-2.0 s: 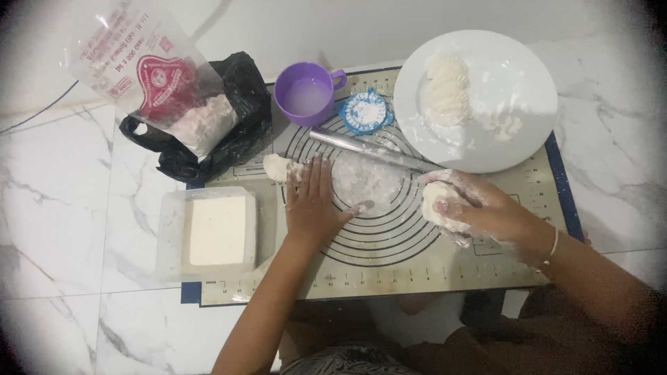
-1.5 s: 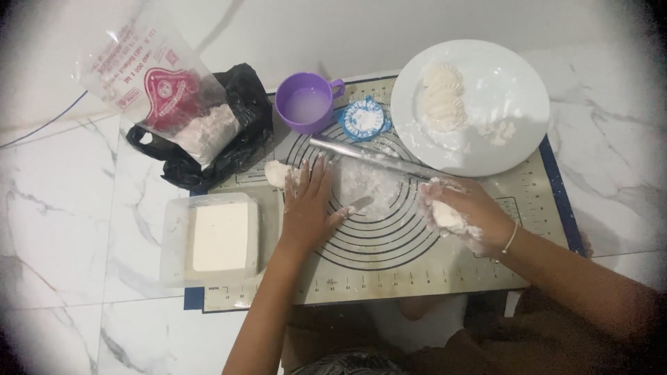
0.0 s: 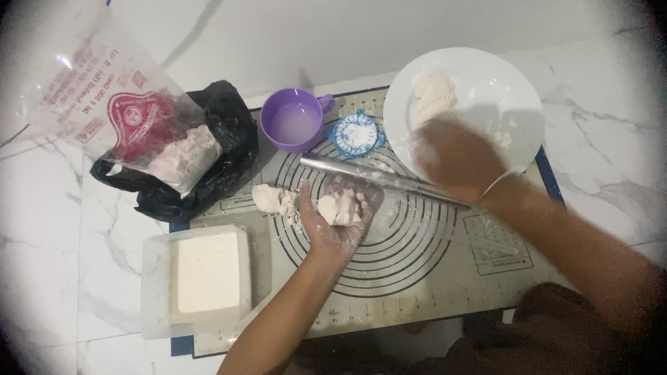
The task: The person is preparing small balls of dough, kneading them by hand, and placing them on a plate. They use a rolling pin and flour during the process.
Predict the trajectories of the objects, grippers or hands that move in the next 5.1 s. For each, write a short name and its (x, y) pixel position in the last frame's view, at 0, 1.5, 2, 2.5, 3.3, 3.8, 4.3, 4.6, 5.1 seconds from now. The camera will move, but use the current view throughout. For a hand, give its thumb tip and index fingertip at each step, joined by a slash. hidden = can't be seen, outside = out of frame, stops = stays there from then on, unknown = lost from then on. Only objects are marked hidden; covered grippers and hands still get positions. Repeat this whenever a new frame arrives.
smooth white dough ball: (339, 208) (345, 215) (332, 213) (326, 210) (293, 182) (295, 199) (289, 222) (288, 214) (283, 197)
left hand: (309, 178)/(344, 180) (331, 179)/(351, 200) (322, 180)/(337, 200) (317, 176)/(328, 198) (267, 164)/(297, 154) (262, 167)/(286, 171) (255, 186)/(281, 211) (256, 180)/(282, 205) (253, 174)/(274, 163)
right hand: (408, 158)/(410, 145) (461, 143)/(465, 131) (460, 151)/(465, 128) (458, 149)/(468, 128) (337, 295)/(325, 250) (310, 274)/(294, 243) (323, 280)/(305, 253) (321, 276)/(305, 243) (297, 263)/(302, 207)

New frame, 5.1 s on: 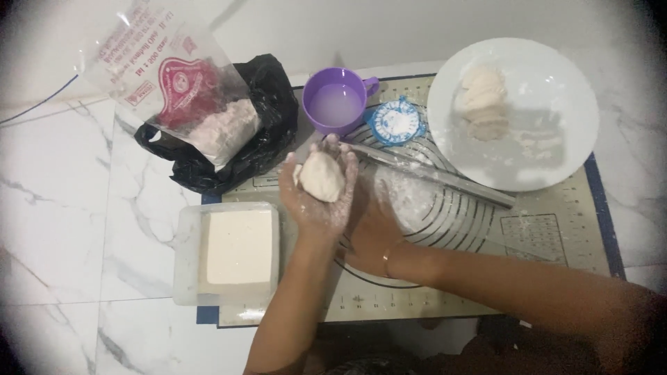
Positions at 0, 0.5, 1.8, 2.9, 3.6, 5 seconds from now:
smooth white dough ball: (322, 177) (337, 189) (400, 204) hidden hidden (368, 217)
left hand: (294, 151)/(315, 142) (300, 140)/(334, 169) (363, 188)/(377, 163) (332, 160)/(360, 160) (322, 162)/(352, 162) (306, 154)/(336, 142)
right hand: (328, 245)/(336, 189) (352, 220)/(343, 185) (370, 207)/(376, 199) (358, 237)/(378, 236) (360, 228)/(373, 234) (363, 222)/(366, 205)

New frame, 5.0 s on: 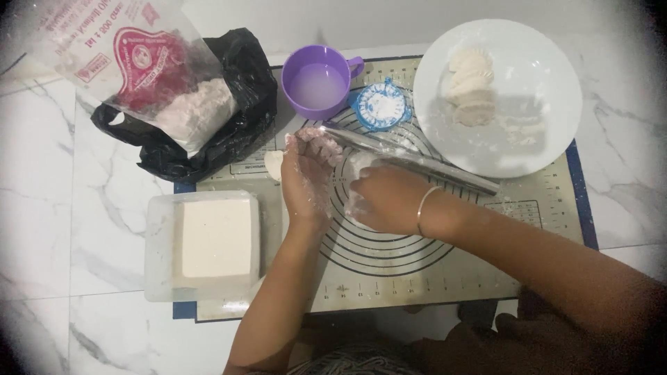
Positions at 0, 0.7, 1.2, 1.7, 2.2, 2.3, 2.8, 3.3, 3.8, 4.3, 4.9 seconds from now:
smooth white dough ball: (357, 204) hidden hidden hidden hidden (352, 198) (361, 218) hidden hidden hidden (366, 224)
left hand: (291, 137)/(323, 124) (298, 135)/(324, 126) (289, 134)/(316, 129) (277, 133)/(306, 129) (285, 132)/(312, 129) (290, 133)/(316, 127) (295, 134)/(320, 126) (301, 134)/(322, 130) (299, 135)/(317, 131) stops
right hand: (353, 209)/(354, 192) (333, 230)/(346, 217) (331, 219)/(346, 218) (332, 214)/(347, 217) (332, 214)/(345, 211) (340, 208)/(347, 196) (373, 241)/(354, 212) (332, 234)/(336, 221) (329, 219)/(340, 220) (328, 217)/(342, 220) (360, 241)/(362, 218)

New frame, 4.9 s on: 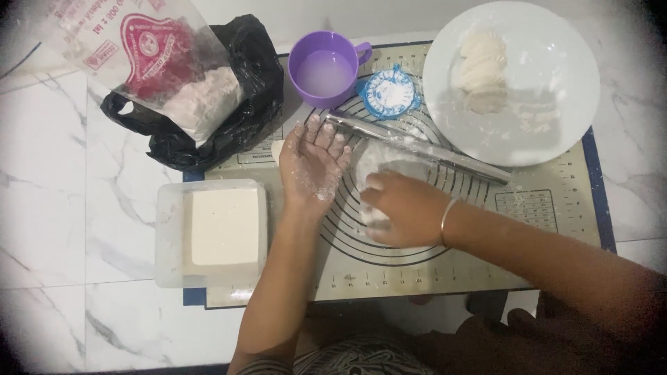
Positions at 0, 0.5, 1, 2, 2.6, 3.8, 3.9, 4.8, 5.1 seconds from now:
smooth white dough ball: (373, 214) (368, 212) (361, 219) (440, 178) (427, 179) (326, 171) (320, 173) (296, 143) (315, 122)
left hand: (303, 125)/(318, 120) (304, 124)/(318, 121) (301, 125)/(314, 120) (371, 201)/(368, 178) (348, 116)/(370, 112) (294, 112)/(319, 153) (287, 112)/(313, 154) (238, 132)/(285, 123) (277, 106)/(301, 85)
right hand: (367, 230)/(369, 208) (353, 230)/(356, 204) (347, 214)/(356, 205) (425, 162)/(408, 166) (408, 147)/(415, 172) (349, 225)/(373, 167) (342, 220)/(361, 163) (337, 238)/(351, 177) (329, 234)/(345, 199)

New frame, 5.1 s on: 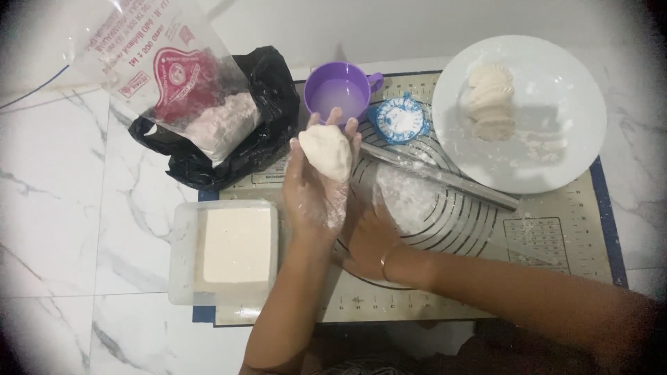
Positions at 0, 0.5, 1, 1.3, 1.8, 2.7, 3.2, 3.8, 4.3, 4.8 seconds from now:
smooth white dough ball: (326, 151) (347, 176) (346, 197) (350, 199) (319, 184) (317, 176) (326, 171) (338, 181) (381, 201) (390, 209)
left hand: (291, 138)/(313, 116) (309, 142)/(341, 151) (332, 147)/(353, 187) (347, 155)/(355, 186) (282, 160)/(314, 161) (287, 163)/(304, 155) (301, 154)/(317, 145) (308, 143)/(346, 122) (349, 157)/(398, 155) (382, 162)/(390, 196)
right hand: (336, 257)/(352, 222) (328, 217)/(334, 202) (345, 298)/(326, 265) (336, 249)/(329, 227) (346, 174)/(347, 169) (330, 99)/(332, 94) (329, 109)/(333, 102) (342, 200)/(331, 177) (393, 276)/(370, 205) (536, 215)/(455, 156)

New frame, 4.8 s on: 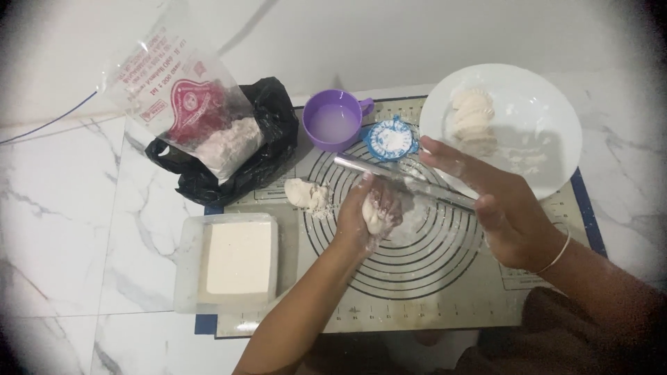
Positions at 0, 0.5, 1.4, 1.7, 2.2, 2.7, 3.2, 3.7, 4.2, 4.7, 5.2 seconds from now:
smooth white dough ball: (376, 214) (359, 204) (367, 184) (368, 199) (366, 203) (369, 214) (421, 218) (418, 213) (429, 205) (441, 194) (440, 195)
left hand: (368, 172)/(376, 202) (347, 163)/(357, 195) (363, 168)/(372, 162) (366, 169)/(377, 177) (362, 170)/(373, 201) (381, 205)/(382, 206) (427, 245)/(430, 198) (365, 214)/(396, 171) (343, 197)/(399, 180) (350, 187)/(401, 183) (340, 187)/(397, 184)
right hand: (479, 199)/(422, 159) (501, 191)/(432, 171) (467, 153)/(441, 154) (468, 151)/(440, 158) (465, 152)/(434, 165) (410, 171)/(386, 191) (410, 170)/(380, 190) (398, 210)/(389, 204) (413, 200)/(410, 213) (425, 183)/(422, 201) (444, 177)/(408, 176)

